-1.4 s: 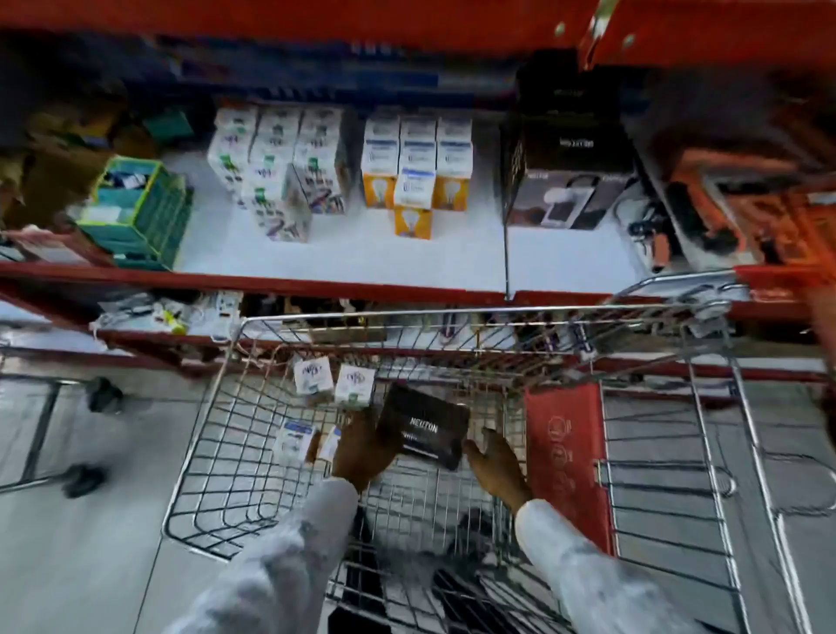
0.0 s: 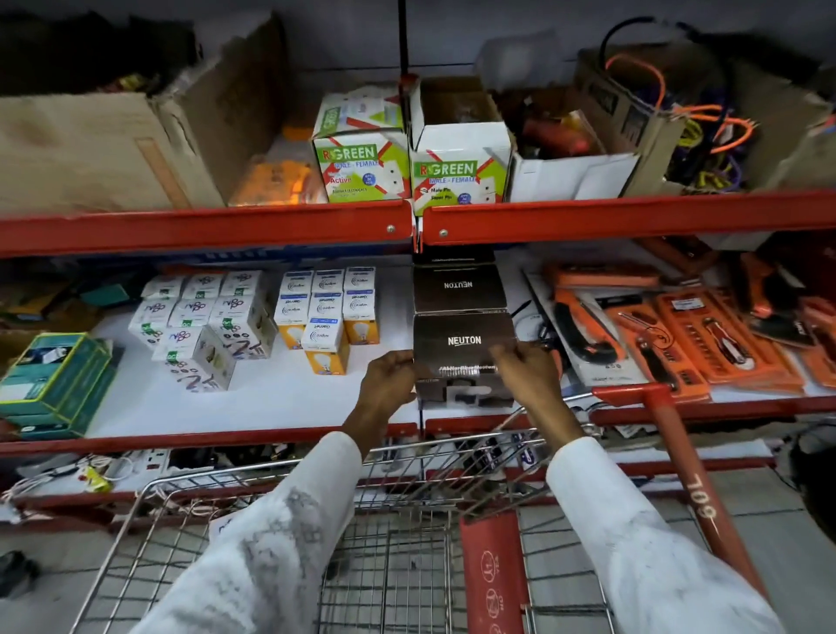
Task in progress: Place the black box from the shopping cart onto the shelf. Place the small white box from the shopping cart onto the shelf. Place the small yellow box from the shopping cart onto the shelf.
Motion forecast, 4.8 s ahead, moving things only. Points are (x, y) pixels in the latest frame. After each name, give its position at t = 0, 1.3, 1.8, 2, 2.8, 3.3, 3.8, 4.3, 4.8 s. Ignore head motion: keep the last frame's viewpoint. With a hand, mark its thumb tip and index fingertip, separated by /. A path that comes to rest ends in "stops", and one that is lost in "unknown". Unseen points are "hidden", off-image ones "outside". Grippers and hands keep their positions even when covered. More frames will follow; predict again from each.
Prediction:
black Neuton box: (464, 356) (481, 356) stops
small white Nippo box: (222, 527) (232, 534) (76, 458) (77, 403) (146, 366) stops
small white Nippo box: hidden (272, 538) (185, 436) (204, 375) (227, 355) stops
small yellow bulb box: (200, 624) (200, 624) (200, 624) (200, 624) (200, 624) (200, 624) (211, 612) (198, 453) (276, 352)
small yellow bulb box: (241, 623) (241, 623) (241, 623) (241, 623) (241, 623) (241, 623) (247, 609) (268, 450) (347, 348)
left hand: (430, 364)/(428, 356) (204, 561)/(228, 519) (54, 495)/(80, 411) (59, 430)/(74, 361) (122, 379)/(139, 333) (151, 609)/(184, 548) outside/(212, 565) (176, 486)/(196, 418) (265, 368)/(268, 328)
right hand: (496, 346)/(493, 360) (265, 568)/(276, 512) (154, 464)/(185, 397) (174, 400)/(198, 339) (210, 377)/(220, 326) (226, 562)/(227, 528) outside/(260, 583) (272, 472)/(278, 416) (346, 368)/(353, 331)

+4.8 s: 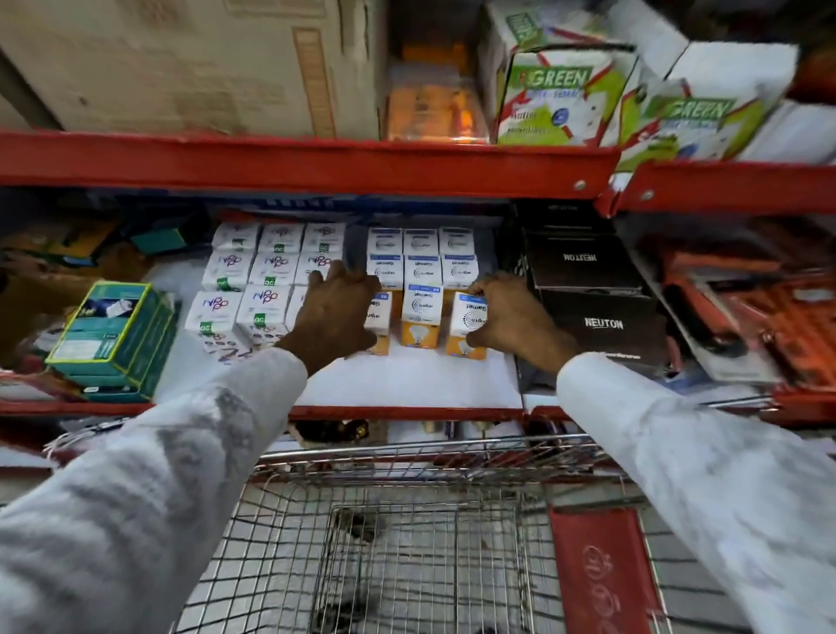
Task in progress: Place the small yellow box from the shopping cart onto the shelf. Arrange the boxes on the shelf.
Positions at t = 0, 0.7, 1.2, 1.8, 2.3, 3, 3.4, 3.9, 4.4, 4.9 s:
black Neuton box: (601, 337) (601, 337) (590, 340) (571, 335) (577, 335) (600, 339) stops
small white Nippo box: (300, 311) (300, 311) (300, 311) (300, 311) (300, 311) (300, 311) (300, 311) (300, 311) (317, 319) (319, 318)
left hand: (369, 340)/(370, 293) (387, 333)/(384, 285) (519, 375)/(501, 333) (581, 352)/(551, 336) (569, 343)/(525, 332) (386, 307)/(387, 326) (387, 304)/(387, 322) (381, 319)/(376, 333) (200, 327)/(185, 338) (214, 319)/(211, 324)
right hand: (468, 347)/(471, 304) (471, 338)/(466, 287) (582, 357)/(578, 308) (649, 353)/(653, 309) (648, 344)/(670, 306) (474, 310)/(497, 313) (469, 307)/(467, 310) (485, 306)/(497, 296) (316, 319)/(342, 324) (310, 310)/(329, 311)

